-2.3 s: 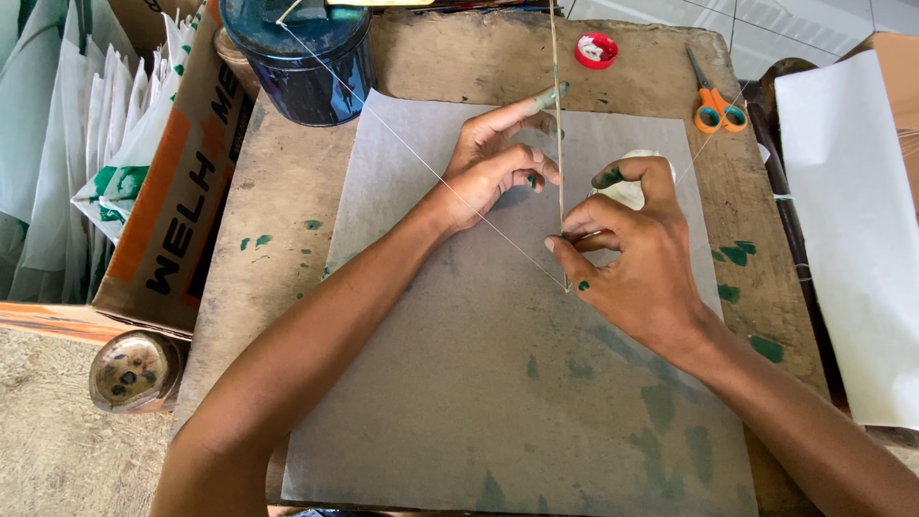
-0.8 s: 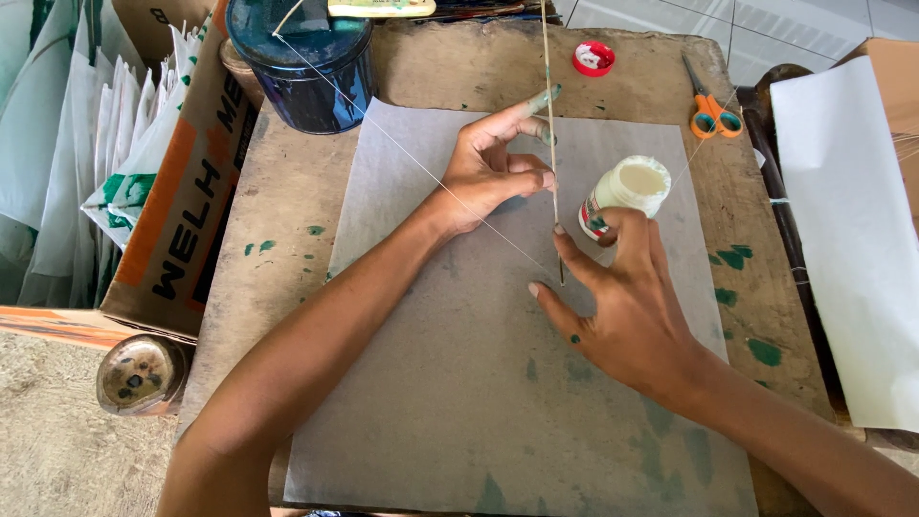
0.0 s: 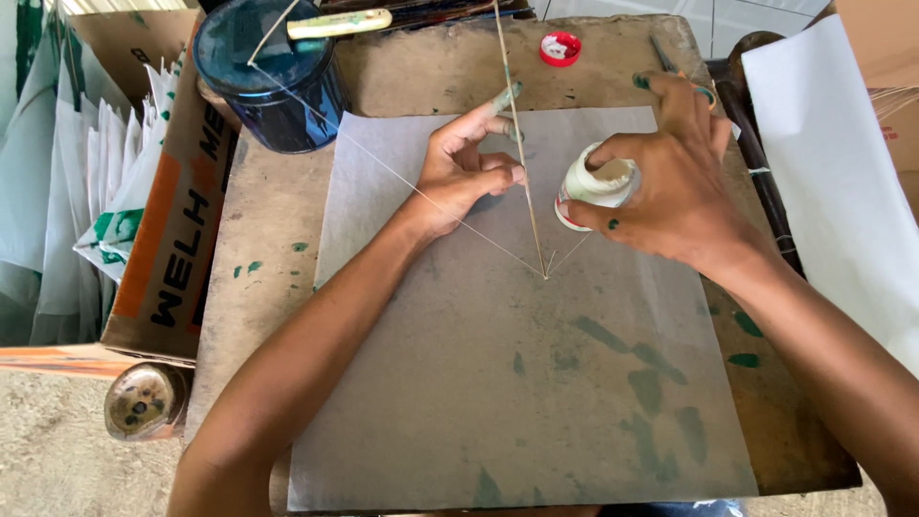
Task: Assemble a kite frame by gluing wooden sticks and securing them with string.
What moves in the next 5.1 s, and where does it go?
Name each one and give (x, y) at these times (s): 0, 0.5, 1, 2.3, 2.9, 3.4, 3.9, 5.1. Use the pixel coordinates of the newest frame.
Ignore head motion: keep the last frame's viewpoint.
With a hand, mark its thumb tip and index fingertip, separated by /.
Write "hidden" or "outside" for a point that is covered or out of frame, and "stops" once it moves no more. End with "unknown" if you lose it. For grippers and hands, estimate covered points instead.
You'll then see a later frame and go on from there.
right hand: (565, 217)/(588, 171) (562, 217)/(589, 196) (586, 226)/(589, 177) (541, 244)/(533, 208) (592, 211)/(601, 187) (590, 194)/(607, 193) (551, 280)/(538, 252) (550, 297)/(548, 273)

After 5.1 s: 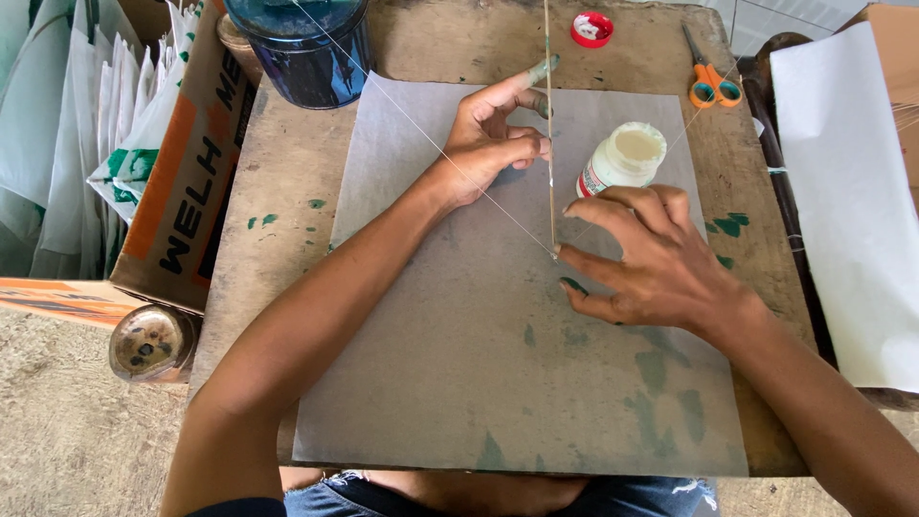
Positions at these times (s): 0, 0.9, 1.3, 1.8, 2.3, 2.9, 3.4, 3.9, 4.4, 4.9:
left hand: (551, 151)/(554, 62) (534, 144)/(545, 64) (523, 143)/(542, 64) (529, 149)/(546, 69) (537, 149)/(550, 66) (528, 151)/(548, 68) (536, 152)/(548, 68) (538, 147)/(550, 66) (541, 149)/(551, 68) (534, 151)/(552, 69)
right hand: (563, 277)/(564, 252) (569, 303)/(555, 255) (571, 309)/(549, 256) (559, 277)/(549, 215) (563, 281)/(551, 243) (557, 286)/(545, 239) (561, 299)/(546, 249) (566, 309)/(555, 273) (563, 288)/(548, 249) (557, 305)/(553, 279)

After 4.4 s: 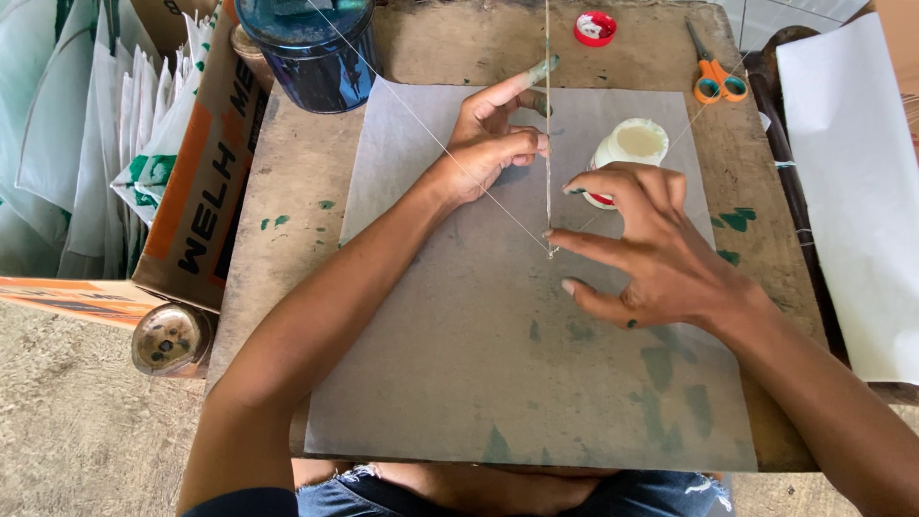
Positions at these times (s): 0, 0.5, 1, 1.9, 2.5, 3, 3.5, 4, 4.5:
bamboo kite frame with string: (547, 52) (548, 53) (549, 54) (550, 53) (548, 54) (551, 55) (551, 45) (560, 46) (569, 50)
left hand: (544, 144)/(552, 65) (537, 147)/(552, 66) (545, 146)/(552, 67) (542, 148)/(554, 66) (543, 146)/(553, 67) (542, 149)/(552, 71) (544, 150)/(553, 63) (547, 157)/(555, 68) (553, 167)/(566, 70)
right hand: (565, 279)/(550, 241) (559, 296)/(555, 270) (553, 258)/(542, 204) (560, 275)/(550, 228) (559, 311)/(561, 279) (557, 301)/(552, 259) (682, 193)/(691, 140) (671, 183)/(754, 106) (681, 204)/(787, 120)

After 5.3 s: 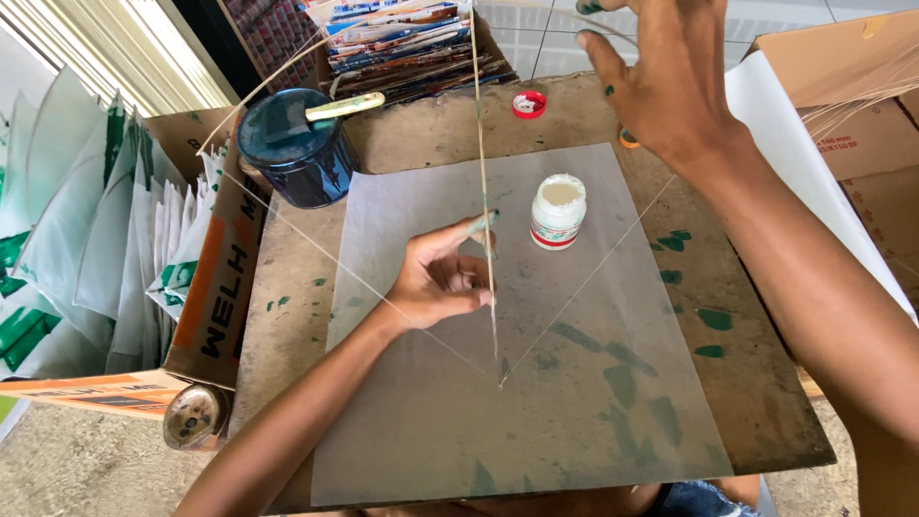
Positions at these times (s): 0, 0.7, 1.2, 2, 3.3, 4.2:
bamboo kite frame with string: (484, 198) (504, 227) (497, 240) (455, 219) (441, 253) (436, 253)
left hand: (493, 302)/(494, 221) (434, 255)/(437, 235) (571, 129)/(581, 115) (469, 98)/(504, 81) (513, 140)/(544, 116) (514, 132)/(547, 118)
right hand: (591, 39)/(612, 5) (590, 49)/outside (587, 86)/(609, 3) (635, 132)/(659, 45) (612, 145)/(618, 79) (605, 209)/(597, 174)

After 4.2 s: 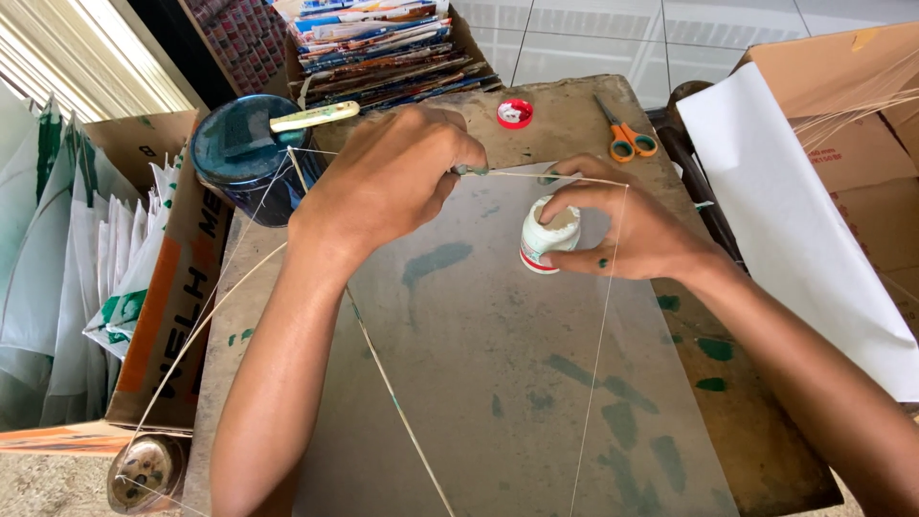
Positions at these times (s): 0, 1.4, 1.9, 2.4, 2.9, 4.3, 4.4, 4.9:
left hand: (446, 181)/(483, 166) (428, 169)/(453, 174) (425, 170)/(442, 176) (429, 171)/(464, 173) (426, 169)/(462, 176) (408, 162)/(448, 159) stops
right hand: (551, 260)/(541, 224) (572, 254)/(560, 210) (646, 180)/(604, 170) (656, 189)/(598, 178) (656, 192)/(598, 179) (644, 192)/(593, 170) (646, 191)/(594, 166) (630, 199)/(578, 171)

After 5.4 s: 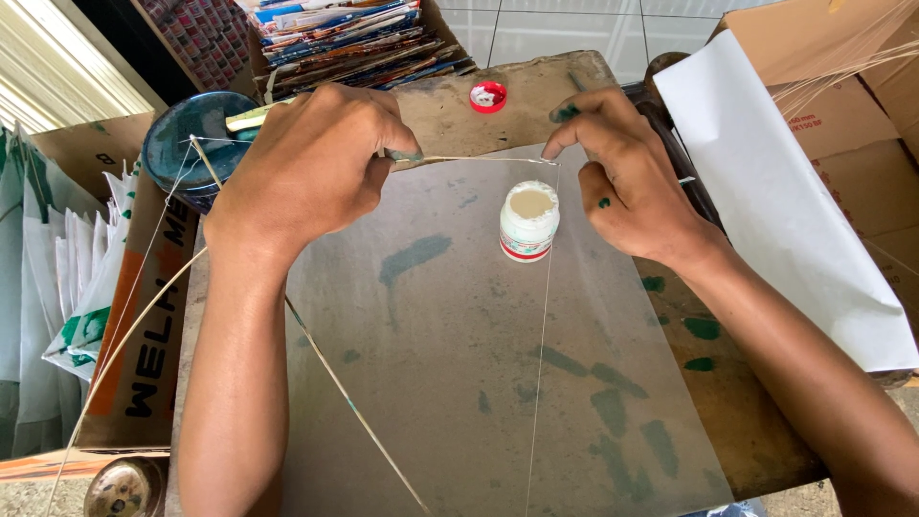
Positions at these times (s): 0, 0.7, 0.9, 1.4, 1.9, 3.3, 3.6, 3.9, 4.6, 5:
left hand: (364, 159)/(401, 161) (356, 156)/(394, 162) (356, 157)/(394, 161) (358, 155)/(396, 159) (364, 158)/(403, 158) (371, 162)/(408, 166) (368, 161)/(405, 165) (354, 156)/(380, 173) (360, 160)/(399, 167) (355, 158)/(373, 173)
right hand: (611, 178)/(550, 154) (601, 182)/(562, 162) (612, 191)/(550, 147) (596, 184)/(554, 158) (600, 205)/(528, 173) (594, 165)/(564, 165) (587, 194)/(542, 154) (596, 196)/(551, 167) (592, 200)/(532, 169) (590, 203)/(536, 163)

